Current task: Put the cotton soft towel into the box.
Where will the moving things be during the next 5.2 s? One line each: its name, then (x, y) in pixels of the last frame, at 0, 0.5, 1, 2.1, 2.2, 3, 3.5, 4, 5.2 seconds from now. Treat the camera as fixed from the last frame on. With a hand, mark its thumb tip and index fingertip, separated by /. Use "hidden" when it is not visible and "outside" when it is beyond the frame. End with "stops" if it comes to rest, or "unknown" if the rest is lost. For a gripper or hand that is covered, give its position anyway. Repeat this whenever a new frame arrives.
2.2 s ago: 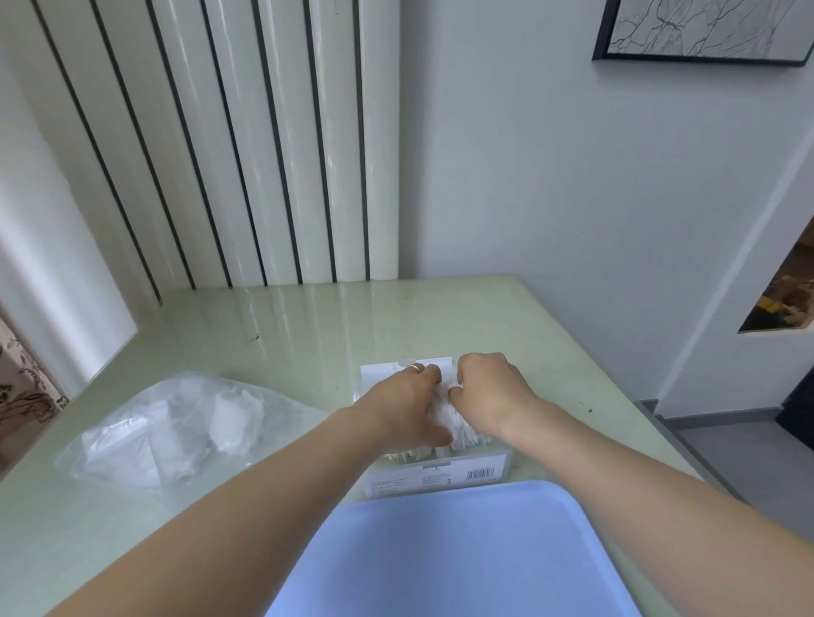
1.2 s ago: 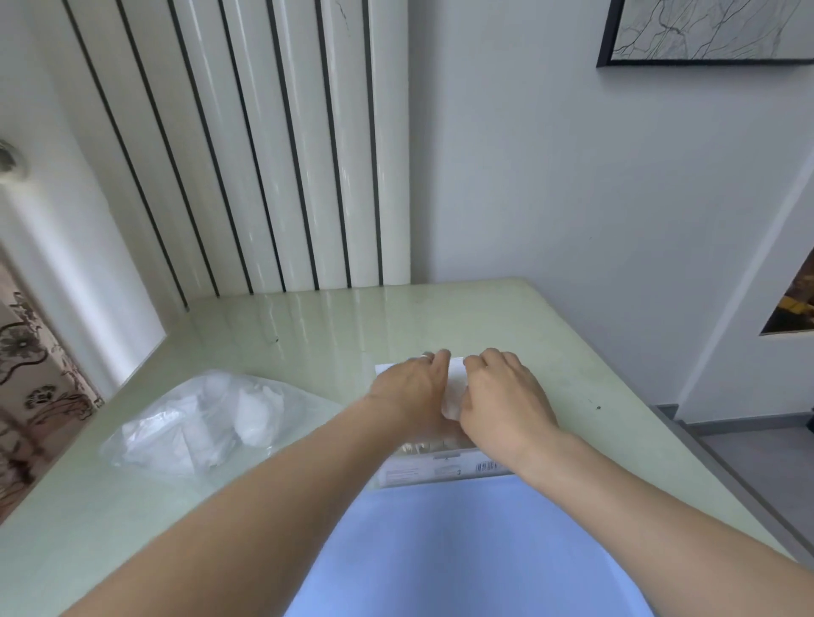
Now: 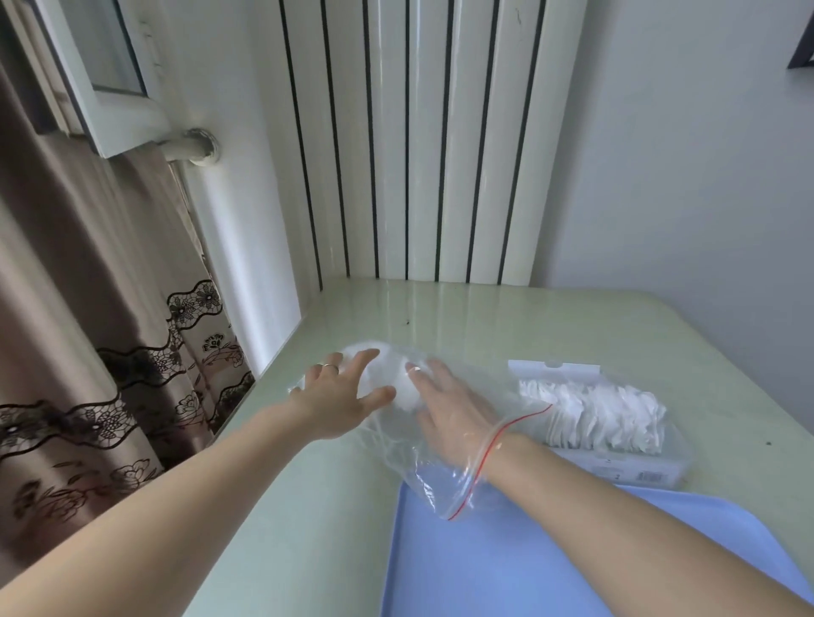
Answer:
clear zip bag with red seal: (413, 426) (406, 419) (406, 414) (446, 401) stops
bunch of white cotton towels: (407, 385) (412, 382) (415, 385) (586, 416) (589, 416) (594, 402) (578, 411) (552, 414) (539, 422)
left hand: (392, 388)/(374, 350) (397, 388)/(376, 353) (394, 393)/(370, 355) (593, 457)/(559, 397) (586, 443)/(560, 403) (603, 451)/(576, 372) (440, 401)/(471, 394) (544, 444)/(525, 377) (542, 468)/(521, 409)
right hand: (422, 405)/(409, 361) (402, 380)/(426, 367) (395, 384)/(420, 378) (579, 430)/(545, 417) (578, 424)/(544, 408) (591, 395)/(568, 396) (586, 402)/(595, 402) (568, 401)/(579, 403) (548, 420)/(548, 424)

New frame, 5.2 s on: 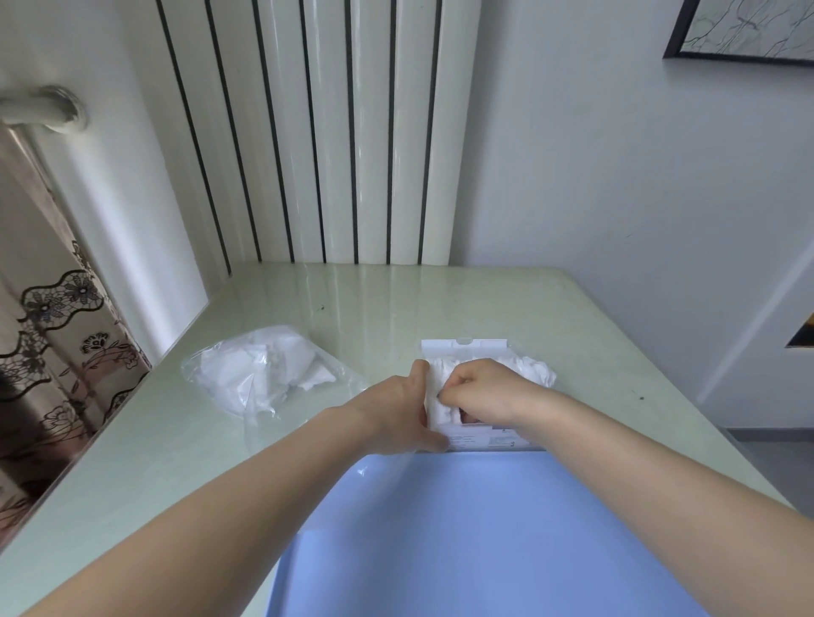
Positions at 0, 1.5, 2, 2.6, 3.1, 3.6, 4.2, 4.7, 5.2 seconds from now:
clear zip bag with red seal: (286, 394) (286, 394) (255, 445) (278, 415) (288, 412) (317, 414) (314, 409) (287, 390) (287, 390)
bunch of white cotton towels: hidden hidden hidden (270, 353) (276, 347) (302, 359) (361, 442) (462, 418) (435, 413)
left hand: (446, 445)/(429, 389) (359, 344)/(371, 341) (231, 375)/(215, 358) (244, 354)/(248, 343) (236, 372)/(245, 354) (234, 384)/(253, 360) (252, 357)/(258, 340) (457, 405)/(442, 375) (407, 393)/(417, 389)
right hand: (450, 399)/(450, 403) (446, 368)/(458, 408) (363, 498)/(288, 467) (287, 375)/(291, 328) (284, 350)/(281, 355) (291, 360)/(297, 357) (380, 434)/(384, 440) (475, 430)/(459, 410) (475, 407)/(477, 414)

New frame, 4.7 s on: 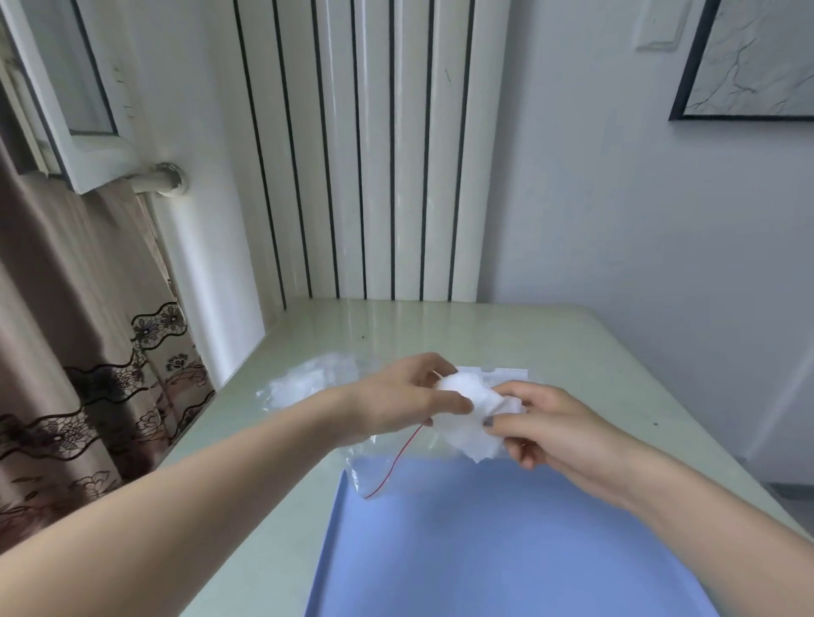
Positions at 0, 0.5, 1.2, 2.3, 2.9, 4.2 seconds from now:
bunch of white cotton towels: (474, 413) (454, 411) (460, 406) (483, 393) (472, 387) (487, 378)
left hand: (471, 402)/(461, 383) (432, 395)/(441, 393) (437, 388)/(450, 397) (484, 376)/(479, 362) (455, 378)/(482, 372) (474, 333)/(489, 363)
right hand: (485, 424)/(473, 408) (486, 407)/(488, 413) (478, 389)/(468, 379) (492, 338)/(462, 369) (498, 392)/(476, 386) (512, 375)/(510, 357)

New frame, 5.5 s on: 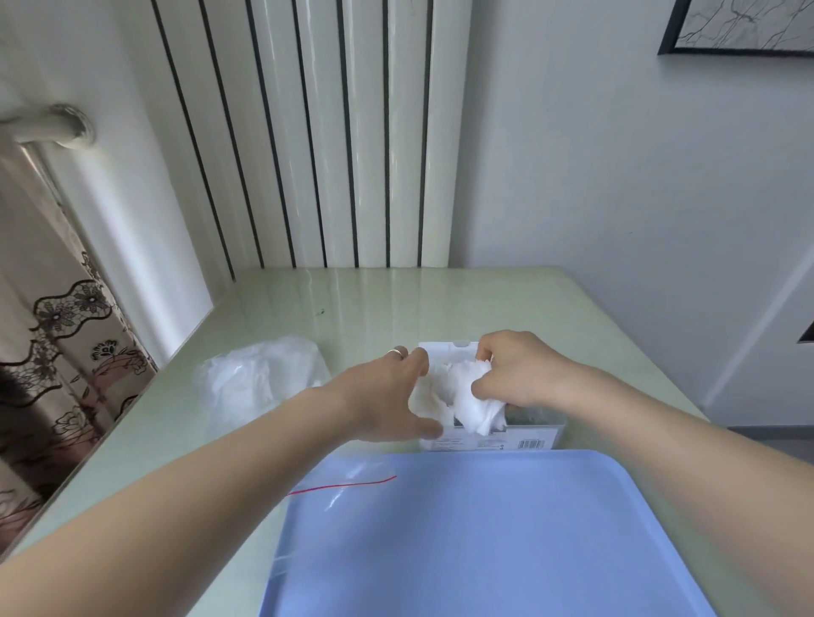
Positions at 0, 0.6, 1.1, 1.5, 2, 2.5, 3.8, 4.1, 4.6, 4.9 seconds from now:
clear zip bag with red seal: (273, 401) (273, 401) (273, 401) (273, 401) (272, 438) (300, 438) (292, 397) stops
bunch of white cotton towels: (476, 398) (442, 396) (441, 405) (435, 412) (435, 412) (435, 412) hidden hidden hidden hidden
bunch of white cotton towels: hidden hidden hidden hidden hidden (270, 381) (457, 446) (464, 422) (470, 427) (487, 426)
left hand: (437, 426)/(423, 375) (445, 432)/(419, 386) (433, 422)/(423, 387) (350, 364)/(350, 339) (223, 404)/(219, 385) (211, 372)/(225, 349) (435, 420)/(420, 396) (422, 398)/(418, 401) (459, 402)/(466, 399) (478, 402)/(485, 395)
right hand: (483, 386)/(481, 369) (453, 402)/(461, 383) (450, 397)/(453, 407) (443, 376)/(435, 375) (307, 513)/(291, 522) (267, 389)/(284, 369) (475, 459)/(449, 444) (484, 439)/(476, 424) (489, 432)/(464, 412) (506, 418)/(475, 408)

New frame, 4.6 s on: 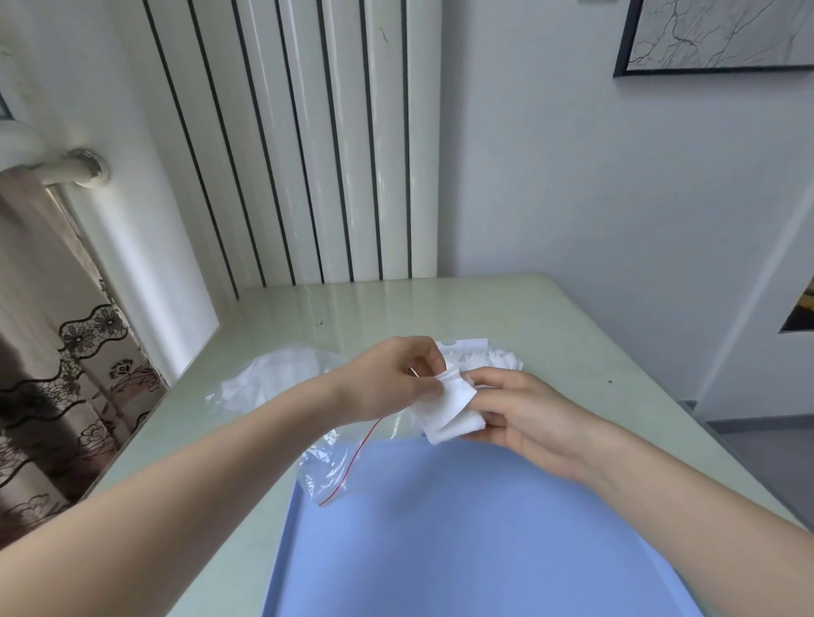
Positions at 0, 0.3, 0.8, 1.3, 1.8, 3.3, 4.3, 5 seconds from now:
clear zip bag with red seal: (293, 388) (293, 388) (293, 388) (293, 388) (293, 388) (299, 422) (313, 409) (300, 394)
bunch of white cotton towels: (448, 407) (463, 406) (503, 369) (481, 381) (458, 390) (453, 392) hidden hidden
bunch of white cotton towels: hidden hidden hidden hidden hidden hidden (289, 369) (396, 417)
left hand: (436, 384)/(441, 381) (452, 384)/(457, 376) (444, 378)/(436, 347) (446, 406)/(458, 396) (440, 409)/(437, 373) (276, 389)/(253, 378) (252, 387)/(258, 377) (338, 340)/(345, 315)
right hand: (462, 408)/(441, 393) (476, 395)/(451, 389) (511, 358)/(510, 353) (492, 366)/(488, 354) (459, 388)/(458, 376) (380, 464)/(338, 452) (307, 365)/(301, 347) (406, 422)/(392, 419)

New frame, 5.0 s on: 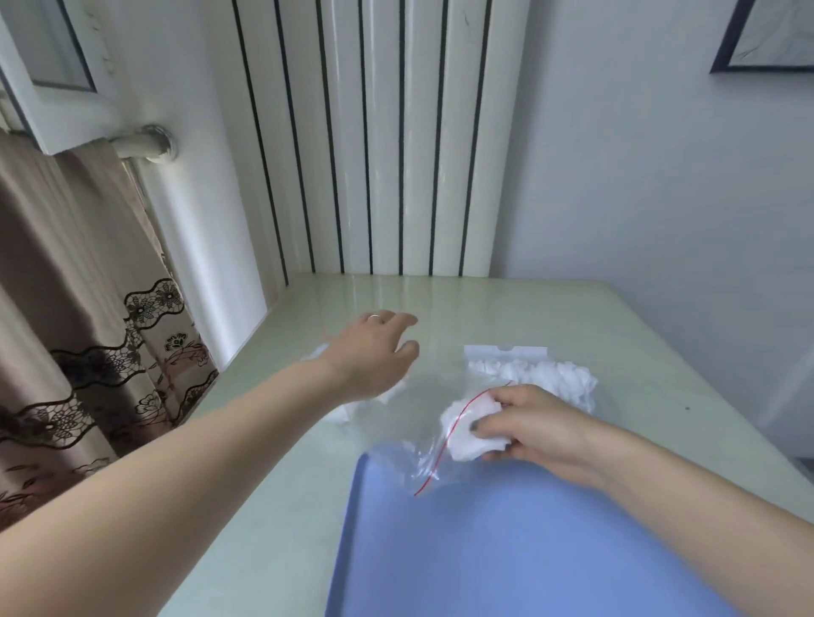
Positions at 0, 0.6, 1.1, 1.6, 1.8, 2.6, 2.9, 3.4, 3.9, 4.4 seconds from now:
clear zip bag with red seal: (401, 417) (401, 417) (401, 417) (401, 417) (401, 417) (365, 416) (369, 420) (361, 408) (373, 388) (373, 388)
bunch of white cotton towels: (472, 427) (586, 395) (549, 401) (535, 401) (536, 402) (541, 407) (541, 407) (541, 407) hidden hidden
bunch of white cotton towels: hidden hidden hidden hidden hidden (331, 387) (328, 389) (397, 434) (532, 424) (532, 408)
left hand: (412, 339)/(416, 312) (500, 439)/(496, 374) (510, 426)/(489, 379) (512, 406)/(476, 351) (424, 337)/(402, 314) (296, 367)/(292, 388) (294, 370)/(292, 385) (299, 353)/(280, 361) (542, 459)/(544, 391) (546, 428)/(536, 389)
right hand: (480, 434)/(464, 428) (599, 389)/(583, 374) (546, 403)/(552, 408) (545, 385)/(550, 391) (491, 423)/(479, 428) (330, 405)/(326, 405) (329, 402)/(322, 383) (409, 433)/(403, 448) (539, 413)/(515, 411) (542, 384)/(517, 389)

